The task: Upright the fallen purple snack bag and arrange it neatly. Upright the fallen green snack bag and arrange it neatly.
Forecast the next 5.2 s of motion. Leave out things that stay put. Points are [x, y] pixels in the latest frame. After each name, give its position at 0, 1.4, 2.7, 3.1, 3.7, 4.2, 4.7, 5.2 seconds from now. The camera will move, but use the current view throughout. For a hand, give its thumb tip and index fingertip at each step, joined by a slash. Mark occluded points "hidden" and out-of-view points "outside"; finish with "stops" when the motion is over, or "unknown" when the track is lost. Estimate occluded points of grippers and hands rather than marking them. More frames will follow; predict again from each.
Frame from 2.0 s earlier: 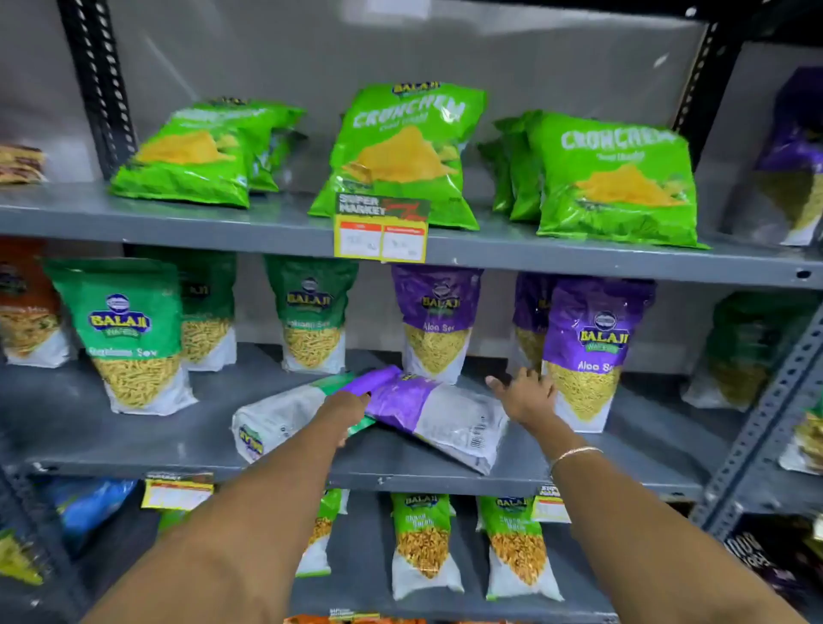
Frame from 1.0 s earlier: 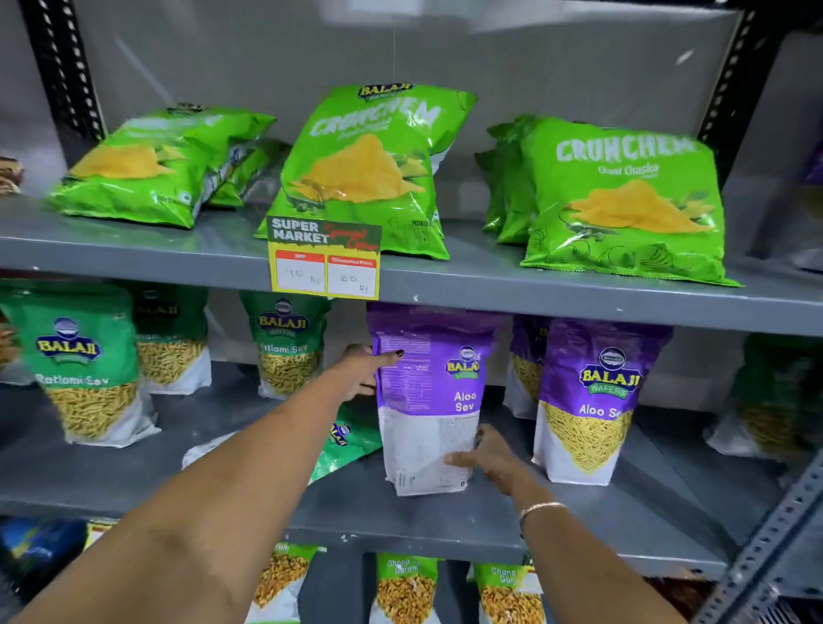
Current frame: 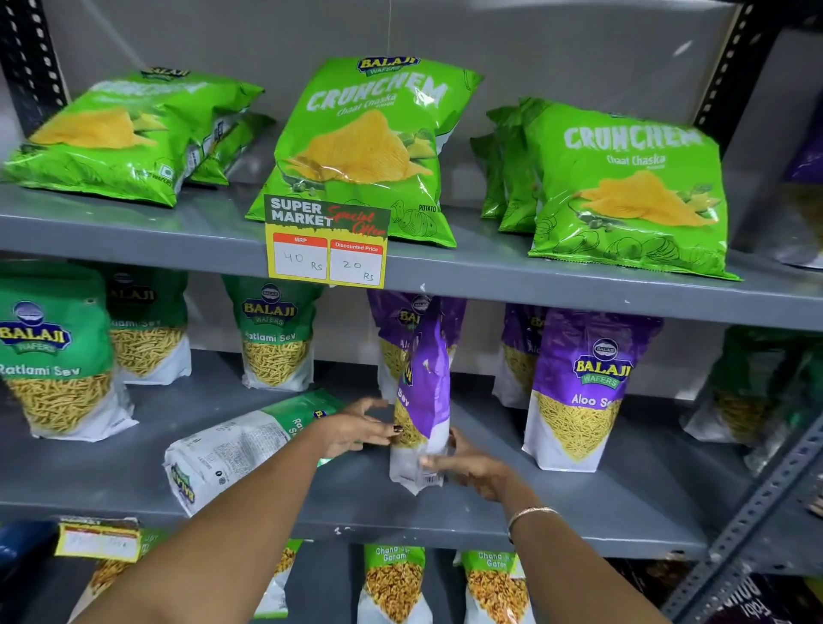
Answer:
purple Aloo Sev snack bag: [422, 396] [438, 386] [458, 391] stops
green Ratlami Sev snack bag: [251, 444] [251, 444] [247, 371] [241, 364] [246, 371] [242, 378] [250, 371] [248, 367]
left hand: [401, 439]/[397, 409] [387, 430]/[361, 398] [209, 429]/[215, 399] [221, 435]/[212, 401] [228, 430]/[231, 417] [220, 419]/[216, 382] [226, 424]/[218, 407] [152, 435]/[131, 449]
right hand: [417, 468]/[431, 439] [452, 462]/[452, 460] [273, 377]/[282, 369] [263, 423]/[294, 409] [205, 448]/[262, 423] [235, 451]/[272, 414] [280, 436]/[298, 409] [258, 460]/[261, 459]

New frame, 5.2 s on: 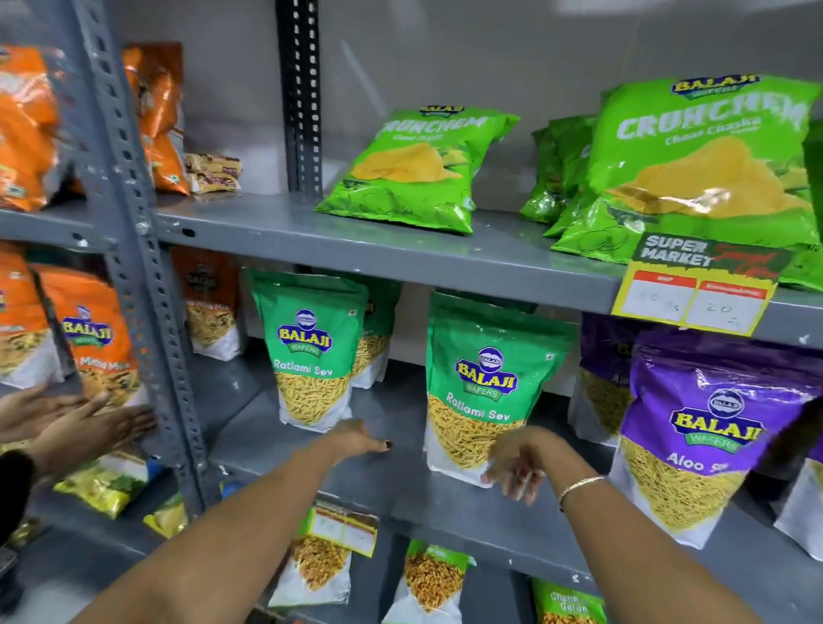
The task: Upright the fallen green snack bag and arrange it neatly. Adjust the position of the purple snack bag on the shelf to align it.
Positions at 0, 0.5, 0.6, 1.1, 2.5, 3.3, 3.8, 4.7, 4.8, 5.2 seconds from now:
purple Aloo Sev snack bag: [701, 444] [701, 444] [701, 444] [701, 444] [701, 444] [701, 444] [701, 444] [672, 439] [672, 443] [704, 475]
green Ratlami Sev snack bag: [482, 390] [482, 390] [482, 390] [482, 390] [483, 390] [476, 424] [479, 424] [442, 423] stops
green Ratlami Sev snack bag: [310, 350] [314, 350] [315, 350] [304, 379] [280, 395] stops
left hand: [393, 441]/[373, 451] [292, 400]/[277, 379] [293, 401]/[289, 384] [269, 429]/[263, 415] [447, 448]/[425, 419] [445, 496]/[423, 471] [438, 497]/[418, 482] [653, 484]/[621, 458] [654, 488]/[625, 461] [699, 536]/[667, 502]
right hand: [491, 485]/[495, 485] [313, 411]/[347, 386] [305, 405]/[335, 381] [285, 436]/[330, 415] [477, 465]/[518, 437] [475, 514]/[495, 471] [489, 515]/[514, 475] [682, 535]/[683, 492] [683, 540]/[683, 495] [704, 579]/[704, 530]

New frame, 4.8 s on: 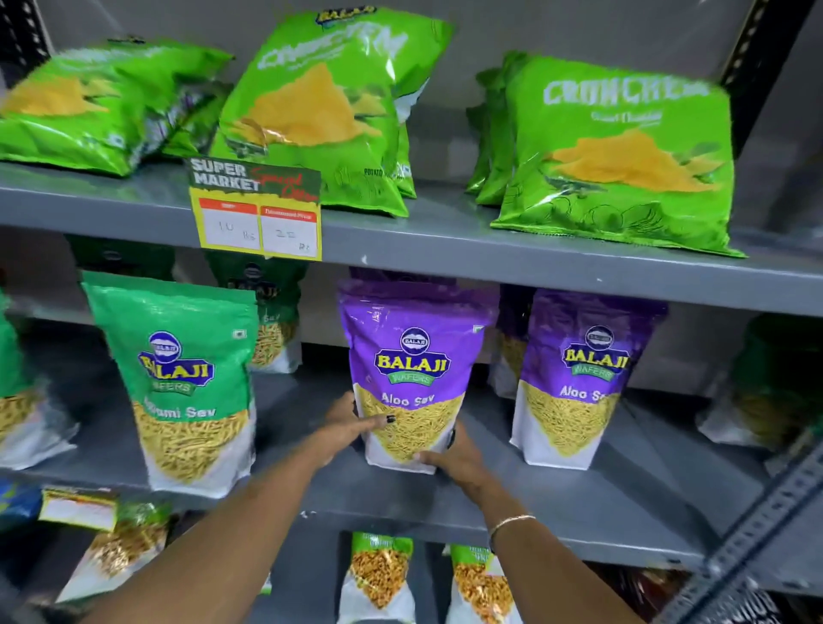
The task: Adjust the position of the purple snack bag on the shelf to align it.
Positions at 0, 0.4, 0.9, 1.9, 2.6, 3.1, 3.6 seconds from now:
purple Aloo Sev snack bag: [411, 380] [410, 404] [409, 411] [397, 410] stops
purple Aloo Sev snack bag: [581, 380] [581, 380] [581, 380] [564, 377] [575, 403] [587, 422] [588, 423]
left hand: [386, 422]/[376, 402] [390, 456]/[378, 432] [390, 461]/[373, 440] [583, 445]/[537, 421] [577, 463]/[548, 444] [608, 488]/[544, 459] [599, 492]/[544, 459]
right hand: [411, 464]/[430, 425] [405, 494]/[435, 452] [408, 504]/[432, 461] [585, 457]/[615, 432] [598, 484]/[619, 454] [616, 512]/[623, 477] [620, 514]/[627, 478]

